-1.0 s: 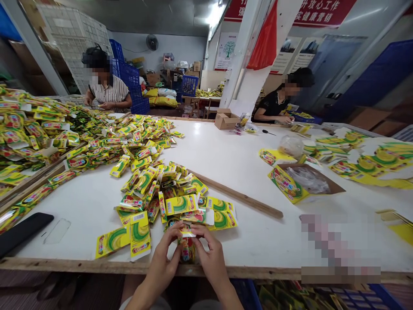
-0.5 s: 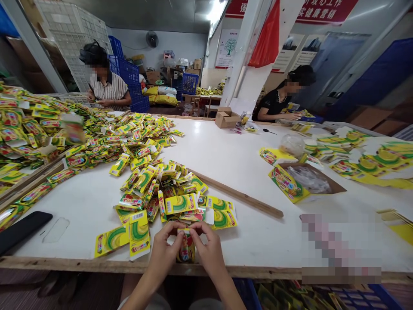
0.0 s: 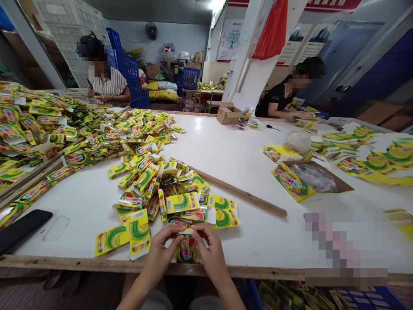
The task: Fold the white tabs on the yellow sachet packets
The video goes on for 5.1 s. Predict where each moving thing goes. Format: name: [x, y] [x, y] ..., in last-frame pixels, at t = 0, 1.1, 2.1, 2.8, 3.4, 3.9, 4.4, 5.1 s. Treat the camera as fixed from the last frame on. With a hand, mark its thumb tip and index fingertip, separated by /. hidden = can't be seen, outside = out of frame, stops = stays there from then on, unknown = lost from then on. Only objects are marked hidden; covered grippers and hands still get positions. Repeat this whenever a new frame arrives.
yellow sachet packet: [162, 205] [162, 205] [162, 205] [178, 248] [181, 245] [211, 255] hidden hidden
yellow sachet packet: [139, 233] [139, 233] [139, 233] [139, 233] [139, 233] [139, 233] [144, 233] [168, 248]
left hand: [183, 235]/[186, 230] [184, 234]/[187, 237] [154, 211]/[146, 198] [177, 231]/[179, 224] [182, 228]/[184, 227] [158, 236]/[169, 231] [134, 237]/[150, 228] [168, 238]/[174, 231]
right hand: [194, 231]/[191, 229] [190, 234]/[188, 233] [232, 254]/[228, 244] [189, 228]/[186, 223] [188, 227]/[185, 226] [226, 249]/[220, 245] [242, 260]/[238, 253] [181, 234]/[175, 232]

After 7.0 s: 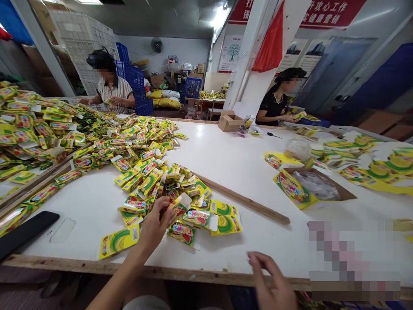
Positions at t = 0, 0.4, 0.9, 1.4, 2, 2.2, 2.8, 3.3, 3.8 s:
yellow sachet packet: [177, 208] [176, 249] [173, 248] [172, 246] [200, 255] hidden hidden hidden hidden
yellow sachet packet: [119, 241] [119, 241] [119, 241] [119, 241] [119, 241] [123, 238] [145, 251] [162, 249] [163, 246]
left hand: [171, 212]/[172, 201] [169, 242]/[171, 230] [169, 234]/[172, 234] [171, 228]/[172, 227] [154, 236]/[158, 224] [123, 246]/[124, 226] [153, 249]/[154, 229] [162, 239]/[163, 231] [162, 236]/[164, 227]

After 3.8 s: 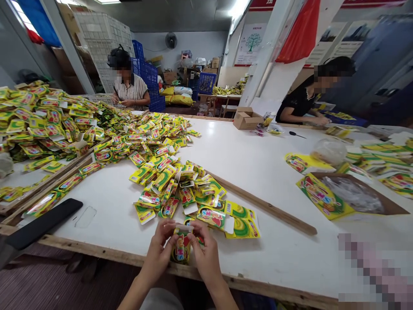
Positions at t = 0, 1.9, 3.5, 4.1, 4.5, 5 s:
yellow sachet packet: hidden [199, 240] [186, 246] [244, 274] hidden hidden
yellow sachet packet: [213, 218] [213, 218] [213, 218] [213, 218] [213, 220] [187, 237]
left hand: [177, 233]/[179, 224] [195, 251]/[199, 232] [185, 231]/[187, 228] [186, 234]/[191, 225] [214, 233]/[225, 213] [195, 243]/[188, 221]

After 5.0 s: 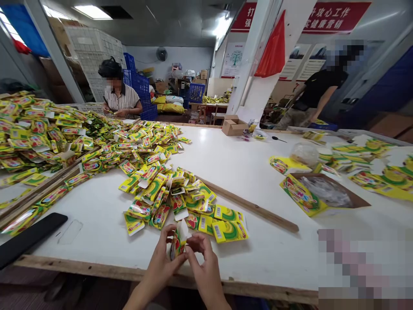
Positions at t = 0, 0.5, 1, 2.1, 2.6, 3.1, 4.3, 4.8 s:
yellow sachet packet: [177, 243] [181, 254] [186, 255] [222, 267] hidden hidden hidden hidden
yellow sachet packet: [230, 232] [230, 232] [230, 232] [230, 232] [230, 232] [187, 250] [180, 255] [180, 256]
yellow sachet packet: [208, 226] [208, 226] [208, 226] [208, 226] [207, 226] [205, 246] stops
left hand: [185, 249]/[178, 227] [177, 246]/[177, 231] [184, 238]/[187, 230] [186, 245]/[189, 232] [227, 238]/[234, 235] [183, 249]/[183, 230] [181, 237]/[183, 236] [180, 242]/[184, 240]
right hand: [188, 246]/[190, 237] [189, 240]/[187, 232] [196, 236]/[193, 234] [236, 263]/[232, 257] unknown

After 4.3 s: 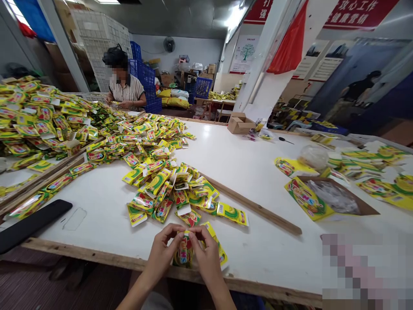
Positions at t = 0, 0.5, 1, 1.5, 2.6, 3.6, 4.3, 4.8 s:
yellow sachet packet: [184, 250] [183, 251] [197, 259] hidden hidden hidden hidden hidden
yellow sachet packet: [214, 244] [214, 244] [214, 244] [220, 247] [200, 253] [200, 248] [200, 250] [199, 253]
left hand: [184, 232]/[186, 231] [183, 237]/[187, 235] [193, 247]/[193, 231] [222, 255]/[228, 248] [198, 239]/[201, 234] [196, 238]/[193, 229] [200, 232]/[201, 231] [197, 240]/[201, 236]
right hand: [191, 231]/[189, 232] [190, 239]/[188, 236] [208, 250]/[205, 246] [263, 276]/[261, 269] [209, 237]/[205, 237] [207, 236]/[204, 235] [205, 231]/[203, 232] [205, 240]/[201, 237]

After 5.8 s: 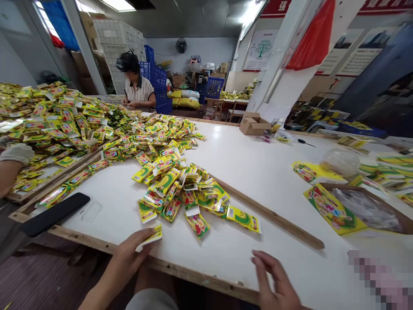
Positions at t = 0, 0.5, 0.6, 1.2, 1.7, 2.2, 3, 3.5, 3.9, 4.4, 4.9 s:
yellow sachet packet: [150, 237] [187, 250] [187, 250] [187, 250] [186, 249] [186, 247] [218, 262] hidden hidden hidden hidden
yellow sachet packet: [197, 224] [197, 224] [197, 224] [197, 224] [197, 224] [197, 224] [197, 224] [204, 232] [197, 249] stops
left hand: [151, 246]/[156, 232] [185, 239]/[185, 232] [185, 239]/[187, 235] [186, 236]/[188, 234] [187, 230]/[189, 229] [186, 230]/[189, 230] [188, 234]/[196, 225] [206, 244]/[210, 226] [196, 243]/[196, 230] [195, 235]/[197, 230] [198, 232]/[199, 232]
right hand: [247, 257]/[245, 251] [198, 244]/[196, 233] [197, 242]/[195, 233] [194, 239]/[191, 236] [193, 231]/[192, 233] [194, 232]/[191, 233] [231, 259]/[227, 253] unknown

